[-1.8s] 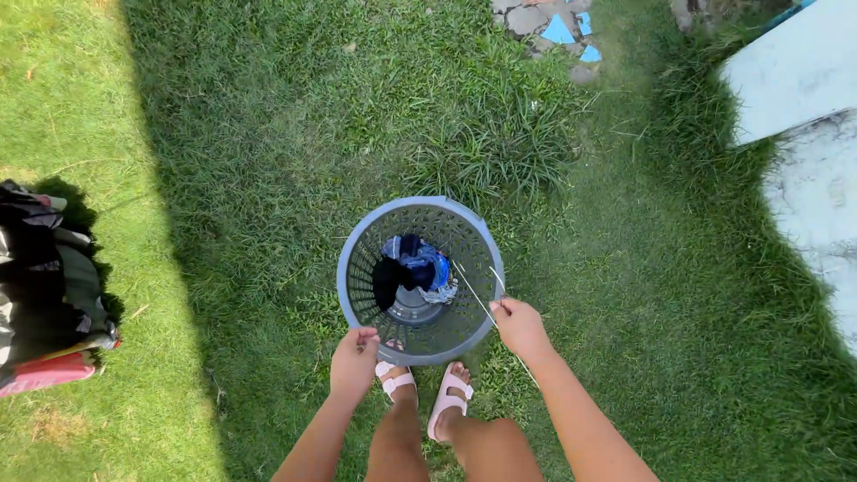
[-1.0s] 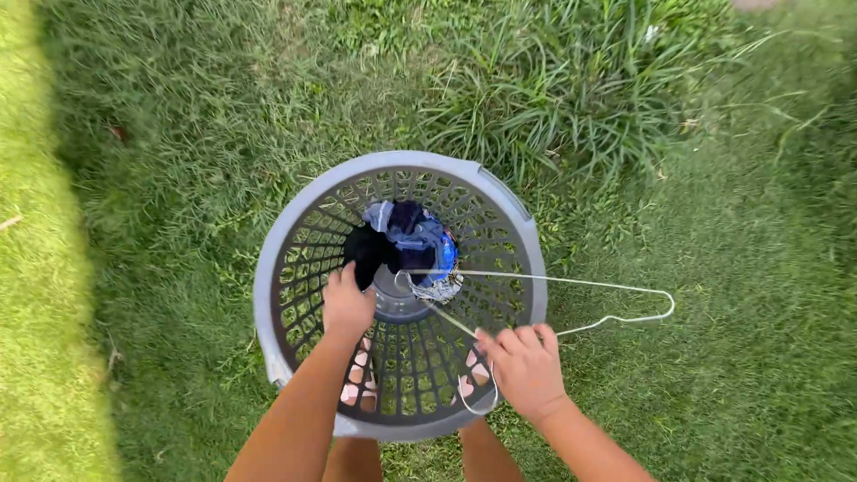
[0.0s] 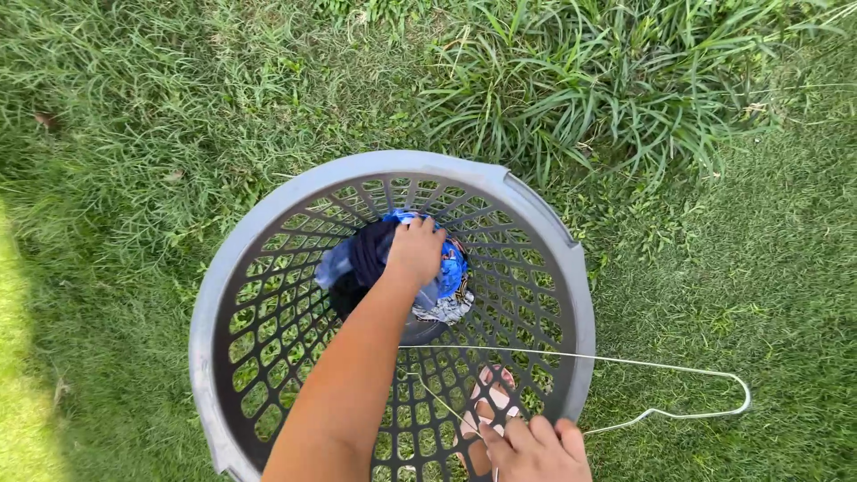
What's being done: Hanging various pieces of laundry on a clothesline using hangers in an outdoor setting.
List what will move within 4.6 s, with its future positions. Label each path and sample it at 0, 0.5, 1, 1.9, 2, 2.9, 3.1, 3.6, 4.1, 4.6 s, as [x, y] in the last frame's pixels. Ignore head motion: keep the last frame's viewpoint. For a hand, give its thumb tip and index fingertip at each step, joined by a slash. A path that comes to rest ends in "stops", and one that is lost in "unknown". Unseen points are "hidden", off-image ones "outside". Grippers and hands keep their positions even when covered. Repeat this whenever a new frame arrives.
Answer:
white wire hanger: [562, 388] [571, 377] [580, 378] [530, 313] [587, 303] hidden hidden hidden hidden hidden
bright blue printed shorts: [450, 269] [431, 262] [410, 283] outside hidden hidden hidden hidden hidden hidden
slate blue boxer briefs: [418, 284] [330, 280] stops
left hand: [430, 250]/[431, 240] [410, 273]/[411, 268] [380, 318]/[368, 299] unknown
right hand: [498, 455]/[488, 422] [497, 447]/[483, 403] [515, 450]/[500, 412] [575, 459]/[552, 420] outside/[631, 459] unknown

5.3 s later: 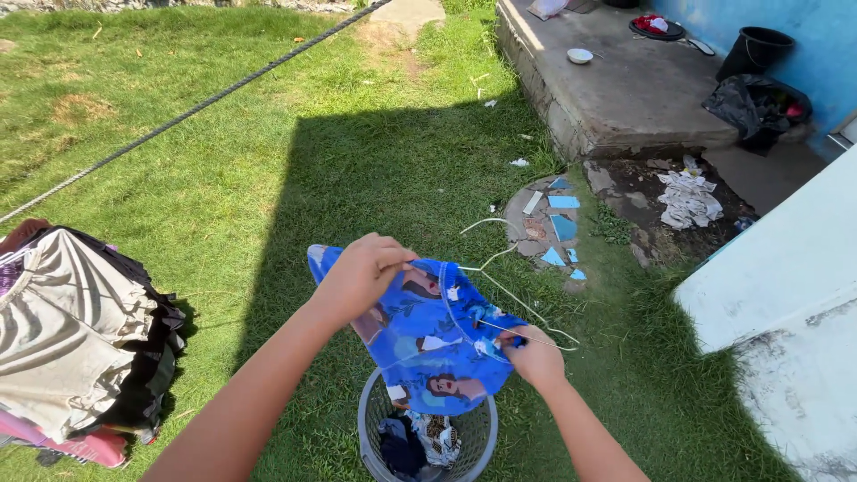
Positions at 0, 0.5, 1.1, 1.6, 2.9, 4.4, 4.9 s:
white wire hanger: [493, 288] [430, 252] [365, 213] [272, 178] hidden hidden hidden
bright blue printed shorts: [422, 335] [428, 322] [411, 293] [326, 266] [79, 290] stops
dark navy ruffled shorts: [400, 447] [400, 447] [400, 447] [400, 447] [400, 447] [413, 430] [423, 414]
gray plastic laundry basket: [427, 424] [427, 424] [427, 424] [427, 424] [427, 424] [431, 387] [431, 386]
left hand: [402, 266]/[413, 259] [357, 269]/[367, 257] [284, 256]/[281, 238] [118, 275]/[126, 271] [334, 330]/[333, 333] [396, 421]/[396, 410] [400, 422]/[393, 404]
right hand: [504, 346]/[503, 340] [562, 291]/[565, 278] [470, 217]/[474, 216] [365, 181]/[374, 181] [389, 311]/[394, 304] [429, 451]/[422, 442] [444, 428]/[438, 427]

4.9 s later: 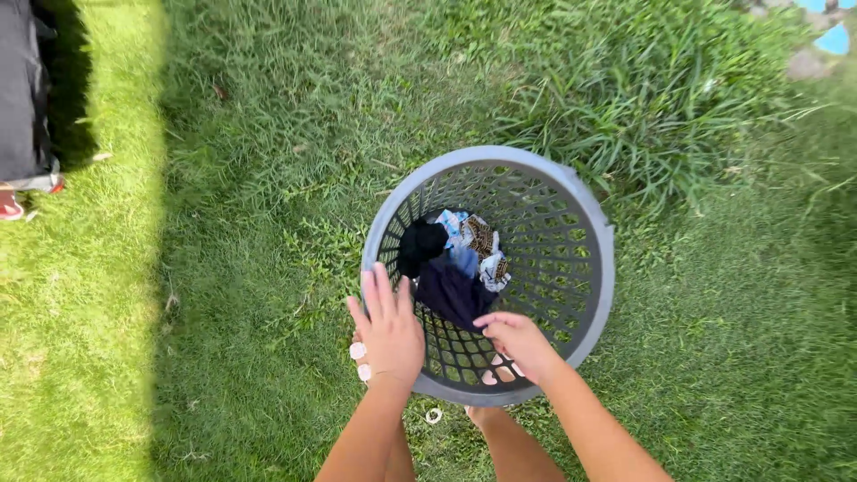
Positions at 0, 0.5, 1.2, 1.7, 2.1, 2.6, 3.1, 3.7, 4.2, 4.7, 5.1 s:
dark navy ruffled shorts: [453, 295] [595, 432] hidden hidden hidden hidden hidden hidden hidden hidden hidden
gray plastic laundry basket: [489, 276] [545, 354] stops
left hand: [409, 315]/[401, 278] [541, 440]/[573, 340] unknown
right hand: [486, 331]/[474, 322] outside unknown

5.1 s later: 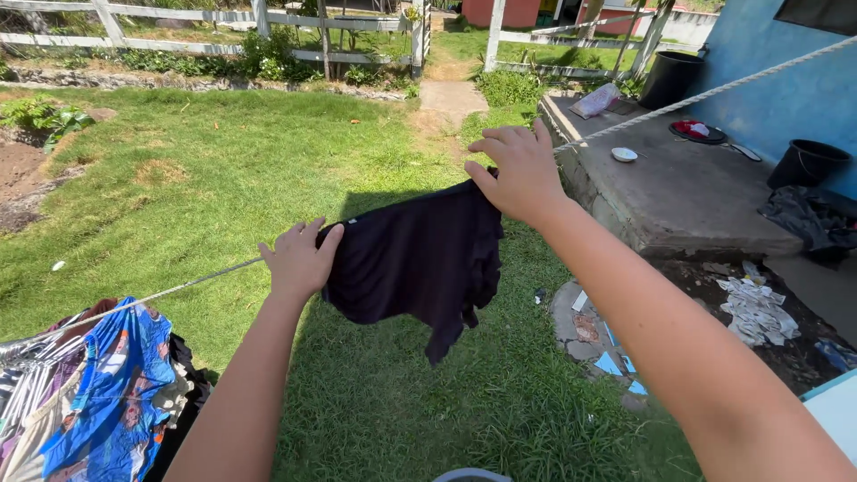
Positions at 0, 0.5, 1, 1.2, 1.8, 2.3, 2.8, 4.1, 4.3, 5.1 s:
dark navy ruffled shorts: [415, 265] [388, 275] stops
slate blue boxer briefs: hidden outside outside outside outside outside outside [629, 432] [620, 413] [596, 385]
gray plastic laundry basket: [471, 477] [471, 477] outside outside outside stops
left hand: [338, 231]/[319, 221] [441, 450]/[438, 440] outside outside outside outside [488, 472]/[495, 442] [554, 323]/[550, 343] [564, 310]/[566, 316] [537, 315]/[529, 280]
right hand: [471, 168]/[474, 151] [504, 409]/[508, 405] outside outside outside outside outside [815, 372]/[786, 364] [780, 340]/[776, 326] [749, 347]/[737, 333]

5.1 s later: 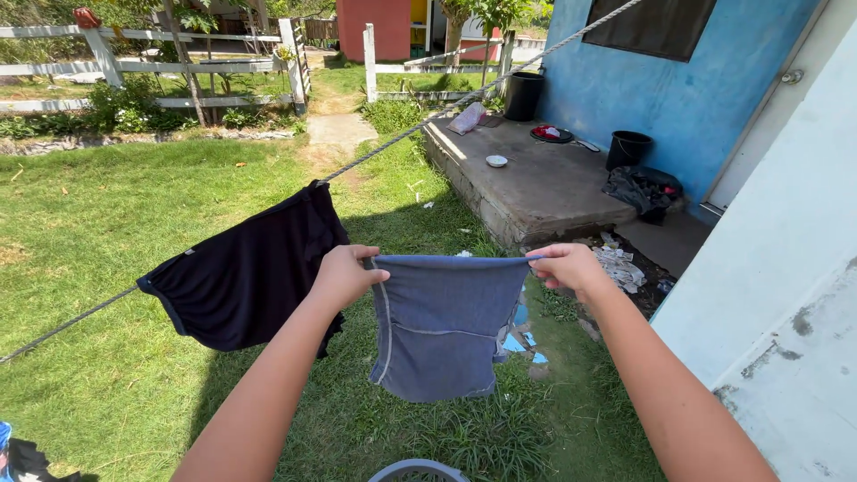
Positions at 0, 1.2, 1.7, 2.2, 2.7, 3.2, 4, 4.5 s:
slate blue boxer briefs: [442, 324] [425, 143] [429, 189] [428, 181] [398, 214] stops
gray plastic laundry basket: [418, 474] [418, 474] [418, 474] [418, 474] [418, 474] [418, 474] outside outside
left hand: [382, 278]/[373, 252] [368, 139]/[334, 96] [371, 177]/[364, 171] [379, 180]/[369, 186] [401, 333]/[397, 328] outside outside outside
right hand: [534, 264]/[527, 257] [450, 106]/[441, 45] [468, 125]/[466, 119] [482, 120]/[484, 114] [466, 308]/[470, 307] outside outside outside

